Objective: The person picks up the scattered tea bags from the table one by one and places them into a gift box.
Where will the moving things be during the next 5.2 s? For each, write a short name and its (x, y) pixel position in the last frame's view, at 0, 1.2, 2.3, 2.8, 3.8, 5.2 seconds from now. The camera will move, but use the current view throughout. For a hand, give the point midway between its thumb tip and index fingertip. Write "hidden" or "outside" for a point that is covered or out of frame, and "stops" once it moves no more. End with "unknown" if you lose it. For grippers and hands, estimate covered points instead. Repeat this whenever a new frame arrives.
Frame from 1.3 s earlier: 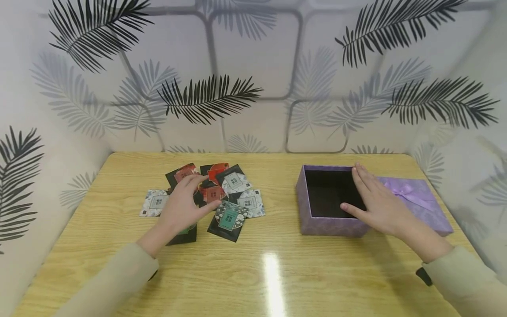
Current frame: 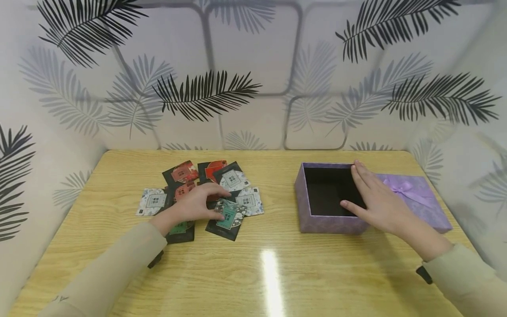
teal and black tea bag: (227, 218) (224, 215) (271, 176) (311, 172) (331, 200) (325, 201)
left hand: (231, 202) (228, 197) (265, 159) (304, 153) (325, 184) (319, 174)

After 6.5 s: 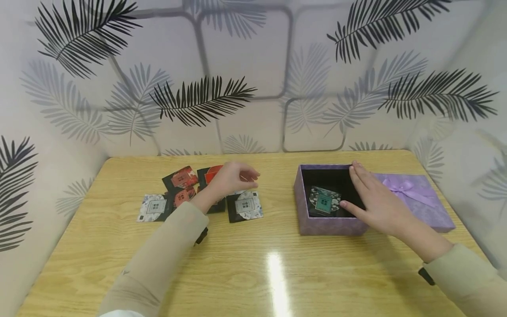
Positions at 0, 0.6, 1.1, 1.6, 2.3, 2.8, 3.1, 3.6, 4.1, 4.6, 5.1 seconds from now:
white and black tea bag: (245, 206) (245, 206) (246, 208) (246, 208) (241, 203) (244, 186) (254, 177) (276, 165) (304, 162) (324, 176) (329, 187)
left hand: (260, 179) (256, 190) (257, 195) (258, 195) (250, 181) (246, 169) (251, 162) (268, 148) (295, 145) (314, 158) (321, 170)

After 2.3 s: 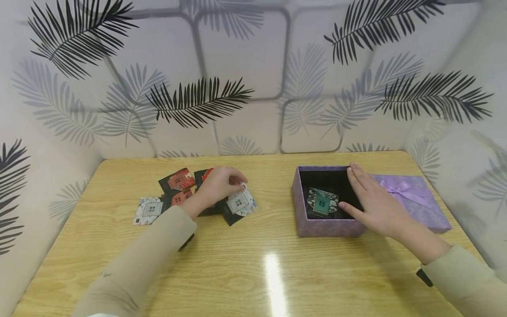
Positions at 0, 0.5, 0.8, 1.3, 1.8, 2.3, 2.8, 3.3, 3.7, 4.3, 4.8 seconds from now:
white and black tea bag: (238, 204) (242, 187) (252, 178) (273, 167) (302, 163) (322, 177) (327, 188) (328, 196) (327, 199) (319, 205) (319, 205)
left hand: (248, 183) (244, 170) (249, 163) (266, 150) (293, 147) (312, 159) (319, 171) (323, 180) (322, 183) (312, 174) (280, 161)

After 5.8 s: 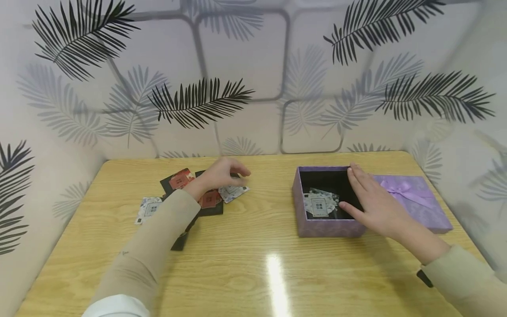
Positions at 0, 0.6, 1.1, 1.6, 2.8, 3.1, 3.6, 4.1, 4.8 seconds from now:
white and black tea bag: (232, 190) (236, 187) (234, 185) (235, 185) (227, 172) (234, 171) (261, 160) (292, 159) (325, 180)
left hand: (249, 177) (248, 180) (246, 182) (247, 184) (234, 162) (237, 158) (256, 146) (280, 145) (314, 167)

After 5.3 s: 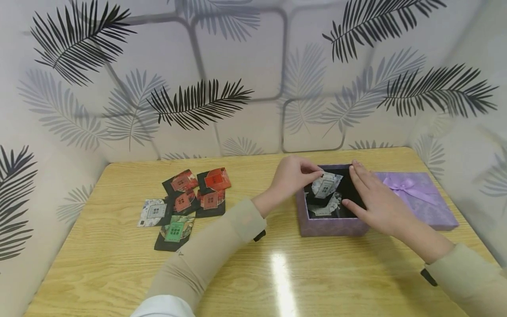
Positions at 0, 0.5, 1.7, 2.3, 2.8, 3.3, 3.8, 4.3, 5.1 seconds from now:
white and black tea bag: (324, 188) (328, 195) (323, 208) stops
left hand: (318, 172) (323, 176) (303, 172) (242, 160) (197, 167) (164, 181) (150, 191) (153, 201) (160, 202)

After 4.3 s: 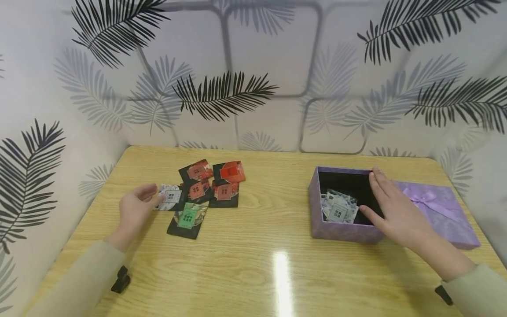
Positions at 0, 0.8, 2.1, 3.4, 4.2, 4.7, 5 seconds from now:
white and black tea bag: (171, 197) (171, 197) (167, 199) (219, 174) (292, 176) (329, 179) (339, 183)
left hand: (169, 188) (176, 189) (166, 189) (217, 158) (287, 158) (319, 160) (330, 163)

